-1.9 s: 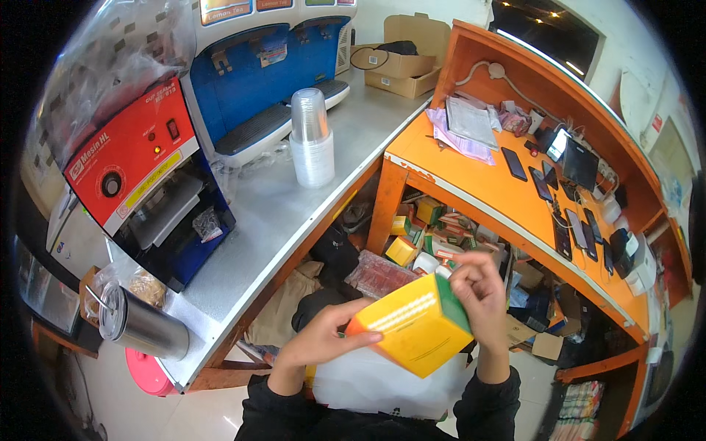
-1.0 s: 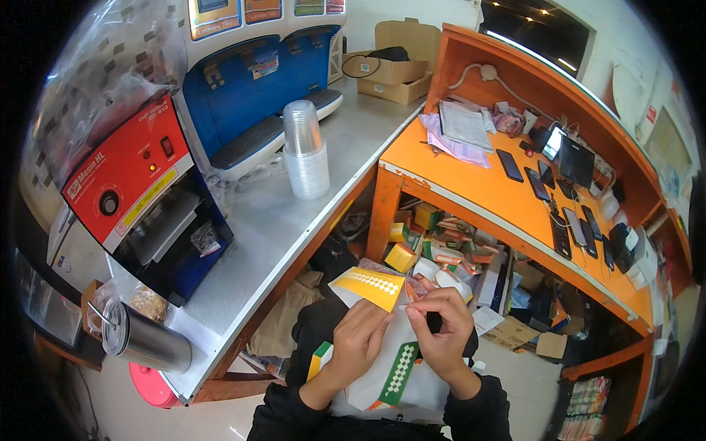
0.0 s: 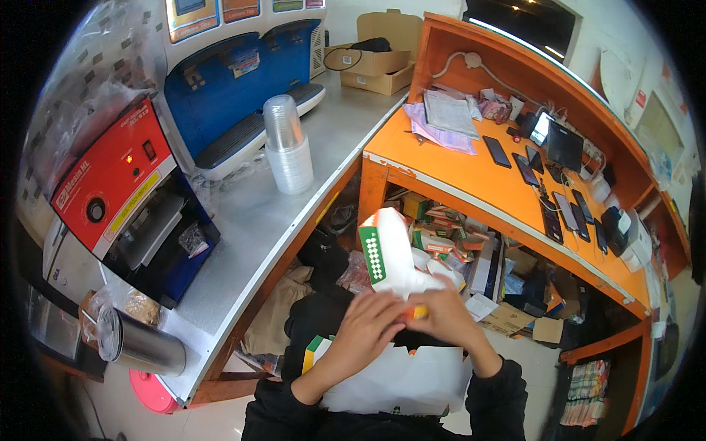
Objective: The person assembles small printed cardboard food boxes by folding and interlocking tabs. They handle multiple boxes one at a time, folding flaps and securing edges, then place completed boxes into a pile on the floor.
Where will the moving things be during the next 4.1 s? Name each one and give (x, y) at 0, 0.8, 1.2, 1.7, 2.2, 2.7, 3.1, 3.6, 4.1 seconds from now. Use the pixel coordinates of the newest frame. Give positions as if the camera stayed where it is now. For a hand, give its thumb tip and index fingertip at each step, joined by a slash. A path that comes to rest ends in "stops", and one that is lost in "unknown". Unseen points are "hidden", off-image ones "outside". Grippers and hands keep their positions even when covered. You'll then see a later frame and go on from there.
printed cardboard food box: (395, 380) (367, 388) (407, 230) (343, 284) (333, 287) (341, 259) (395, 303) (398, 307) (391, 306)
stack of flat cardboard box blanks: (392, 383) (366, 391) (385, 377) (380, 382) stops
left hand: (398, 329)/(404, 309) (320, 358)/(318, 340) (355, 375)/(338, 345) (343, 331)/(335, 331) (358, 329)/(355, 316) (356, 321)/(352, 309) (336, 335)/(336, 326) (372, 292)/(360, 280) (389, 333)/(383, 323)
right hand: (403, 328)/(408, 310) (369, 366)/(365, 357) (461, 294)/(467, 285) (380, 343)/(393, 336) (363, 323)/(378, 320) (349, 346)/(354, 313) (440, 290)/(452, 272) (390, 325)/(392, 322) (390, 334)/(394, 327)

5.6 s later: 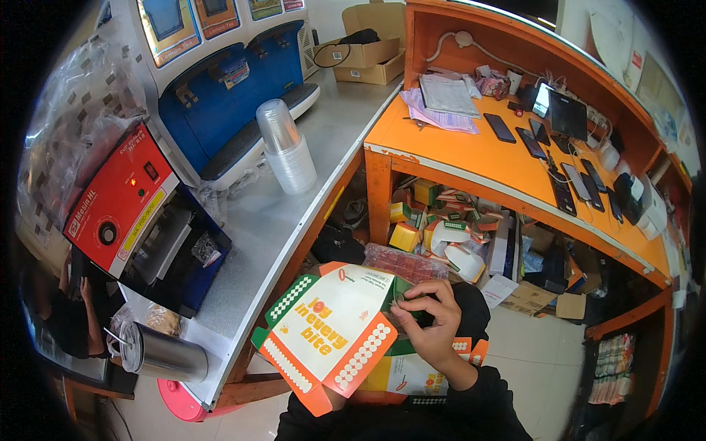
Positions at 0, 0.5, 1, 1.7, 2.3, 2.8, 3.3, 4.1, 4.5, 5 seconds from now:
printed cardboard food box: (329, 329) (322, 315) (345, 275) (355, 292) (353, 291) (368, 301) (387, 298) (401, 282) (382, 304) (401, 341)
right hand: (395, 309)/(401, 304) (390, 311)/(395, 303) (425, 310)/(431, 283) (431, 314)/(436, 311) (425, 324)/(432, 319) (423, 331)/(425, 302) (426, 293)/(421, 287) (412, 324)/(413, 322) (395, 333)/(397, 332) (439, 299)/(431, 300)

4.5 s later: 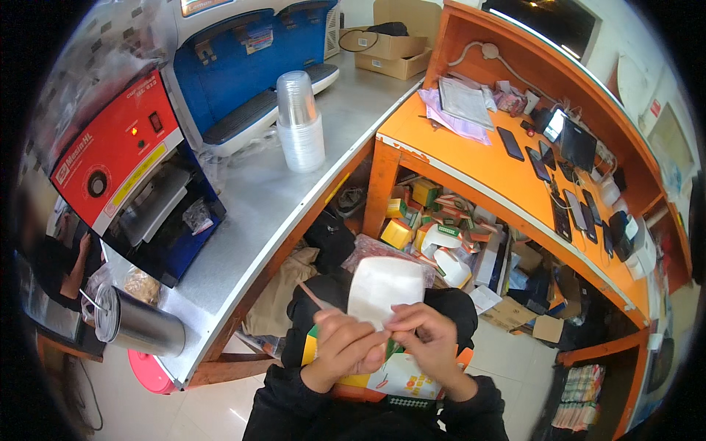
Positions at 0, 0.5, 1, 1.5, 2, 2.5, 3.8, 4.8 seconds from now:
printed cardboard food box: (383, 300) (397, 340) (363, 259) (373, 304) (360, 303) (336, 289) (412, 227) (435, 238)
stack of flat cardboard box blanks: (386, 375) (386, 375) (386, 375) (386, 375) (386, 375) (386, 375) (386, 375) (375, 336)
left hand: (382, 349)/(381, 341) (378, 325)/(371, 336) (381, 302)/(371, 287) (389, 302)/(377, 281) (394, 314)/(393, 307) (368, 307)/(361, 298) (357, 315)/(353, 286) (329, 352)/(324, 328)
right hand: (392, 331)/(393, 330) (439, 302)/(430, 302) (383, 339)/(404, 309) (416, 317)/(422, 311) (406, 314)/(415, 308) (356, 324)/(370, 292) (416, 226)/(423, 197) (421, 315)/(432, 292)

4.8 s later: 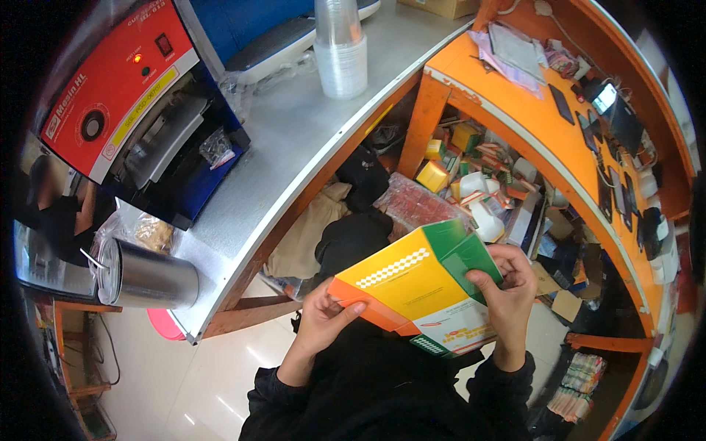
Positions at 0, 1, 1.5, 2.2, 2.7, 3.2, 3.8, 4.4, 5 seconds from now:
printed cardboard food box: hidden (426, 253) (432, 230) (421, 297) (456, 259) (427, 284) (469, 263) (438, 290) (421, 197)
stack of flat cardboard box blanks: (417, 292) (429, 256) (432, 232) (420, 302) (424, 351) stops
left hand: (361, 305)/(357, 277) (352, 186)/(360, 165) (418, 137)/(529, 188) (353, 230)/(386, 221) (459, 314)/(415, 244) (426, 267)/(396, 258) (449, 279)/(436, 280) (416, 302)/(415, 268) (414, 253)/(395, 236)
right hand: (469, 273)/(484, 249) (465, 304)/(496, 288) (362, 314)/(341, 306) (395, 331)/(391, 317) (467, 325)/(485, 319) (448, 318)/(452, 326) (453, 294)/(456, 298) (481, 293)/(514, 260) (444, 268)/(461, 257)

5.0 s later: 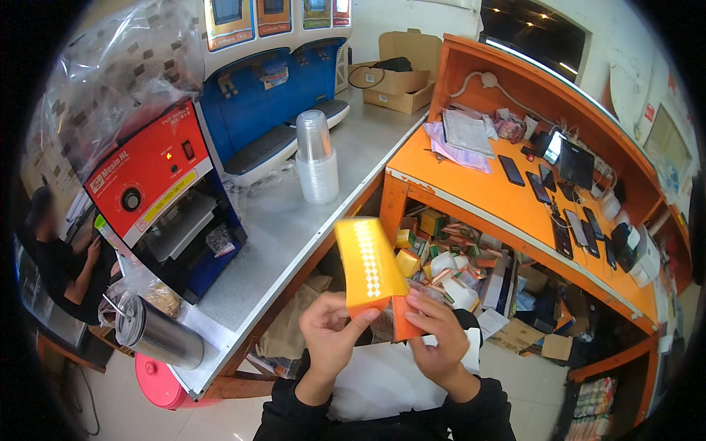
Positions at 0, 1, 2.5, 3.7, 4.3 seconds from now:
printed cardboard food box: (375, 276) (371, 263) (393, 296) (373, 296) (367, 293)
left hand: (373, 313)/(358, 303) (385, 307)/(380, 293) (377, 318)/(374, 297) (359, 331)/(354, 304) (357, 336)/(353, 310)
right hand: (400, 324)/(409, 313) (384, 323)/(384, 301) (445, 364)/(447, 371) (432, 350)/(443, 342) (440, 355)/(456, 352)

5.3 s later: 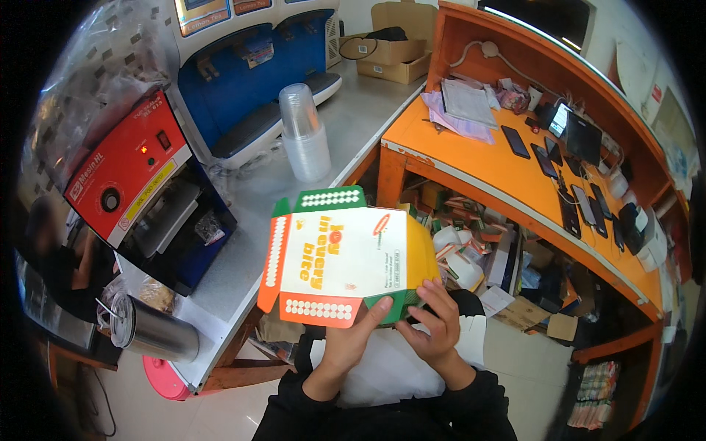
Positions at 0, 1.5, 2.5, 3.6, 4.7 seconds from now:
printed cardboard food box: (347, 259) (326, 287) (360, 290) (347, 276) (409, 272)
left hand: (385, 301)/(368, 271) (371, 293)/(366, 288) (365, 314)/(363, 314) (390, 311)/(383, 303) (375, 304)/(376, 293)
right hand: (392, 317)/(410, 303) (384, 328)/(396, 294) (403, 331)/(405, 322) (379, 328)/(385, 301) (416, 287)/(427, 275)

